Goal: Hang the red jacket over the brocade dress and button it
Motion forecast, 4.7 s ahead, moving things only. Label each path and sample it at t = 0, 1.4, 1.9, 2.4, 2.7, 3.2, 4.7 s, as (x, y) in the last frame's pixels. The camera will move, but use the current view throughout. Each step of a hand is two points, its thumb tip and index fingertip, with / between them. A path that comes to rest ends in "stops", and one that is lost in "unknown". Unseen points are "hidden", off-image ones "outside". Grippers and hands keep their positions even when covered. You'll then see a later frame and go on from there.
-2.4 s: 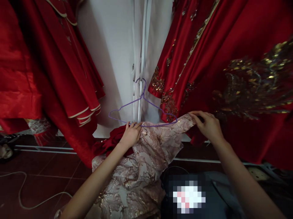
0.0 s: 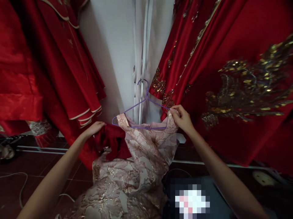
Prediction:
red jacket with jeweled buttons: (112, 142) (118, 140) (111, 139) (119, 132) (125, 132) (129, 133) (145, 126)
pale pink brocade dress: (134, 173) (128, 178) stops
purple wire hanger: (147, 112) (146, 114) (145, 100) stops
left hand: (106, 124)/(106, 128) (133, 106)/(129, 112) (127, 107)/(124, 111) (129, 109)/(125, 114) (130, 109)/(125, 114) (134, 113)/(130, 117) (142, 131)/(143, 125)
right hand: (171, 111)/(171, 110) (159, 108)/(161, 115) (144, 123)/(140, 123) (153, 111)/(154, 104) (182, 110)/(179, 104) (177, 117)/(176, 113) (148, 131)/(150, 126)

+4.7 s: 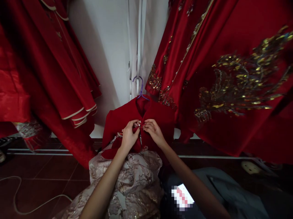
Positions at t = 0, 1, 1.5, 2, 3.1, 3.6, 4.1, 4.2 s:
left hand: (138, 128)/(139, 122) (139, 128)/(140, 126) (140, 127)/(141, 127) (138, 128)/(139, 126) (125, 135)/(122, 132) (125, 134)/(124, 131) stops
right hand: (145, 128)/(146, 123) (143, 126)/(141, 121) (143, 126)/(141, 120) (147, 147)/(149, 129) (135, 134)/(132, 128) (128, 132)/(128, 129) stops

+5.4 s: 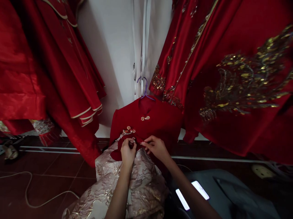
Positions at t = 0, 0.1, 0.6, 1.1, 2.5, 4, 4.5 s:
left hand: (135, 144)/(134, 142) (134, 143)/(133, 141) (134, 142)/(133, 140) (134, 143)/(134, 140) (137, 144)/(135, 142) (132, 132)/(130, 130) (146, 123)/(146, 121)
right hand: (143, 144)/(145, 143) (139, 140)/(141, 139) (136, 140)/(136, 138) (137, 140)/(136, 138) (142, 144)/(140, 141) (143, 148)/(142, 143) (142, 147)/(142, 142)

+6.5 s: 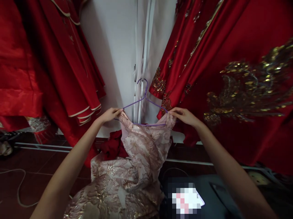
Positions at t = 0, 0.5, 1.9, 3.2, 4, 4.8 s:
red jacket with jeweled buttons: (111, 147) (111, 147) (111, 147) (111, 147) (112, 143) (122, 134)
pale pink brocade dress: (130, 171) (130, 172) (134, 171) (132, 170) (133, 171) (131, 177)
left hand: (122, 111)/(121, 113) (117, 129)/(115, 131) (151, 131)/(152, 133) (123, 113)/(123, 111) (111, 129)/(111, 130) (128, 105)/(126, 109)
right hand: (171, 113)/(169, 114) (176, 133)/(176, 135) (170, 110)/(168, 109) (167, 109)/(167, 110) (167, 109)/(166, 110) (152, 117)/(156, 118)

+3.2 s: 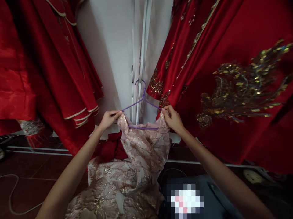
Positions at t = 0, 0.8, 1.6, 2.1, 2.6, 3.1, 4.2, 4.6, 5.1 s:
red jacket with jeweled buttons: (110, 148) (108, 146) (116, 138) (113, 140) (119, 135) (121, 131) (142, 125) (141, 125) (139, 125)
pale pink brocade dress: (129, 173) (130, 175) (127, 182) stops
left hand: (120, 114)/(120, 113) (108, 132)/(108, 133) (125, 106)/(123, 111) (120, 107)/(125, 109) (125, 110)/(124, 113) (126, 110)/(123, 113) (138, 130)/(138, 127) (136, 133)/(132, 128) (138, 134)/(137, 130)
right hand: (164, 110)/(164, 111) (164, 110)/(163, 112) (149, 118)/(153, 120) (143, 129)/(138, 129) (160, 109)/(160, 104) (185, 114)/(183, 110) (146, 129)/(145, 129) (142, 136)/(144, 129) (142, 131)/(141, 127)

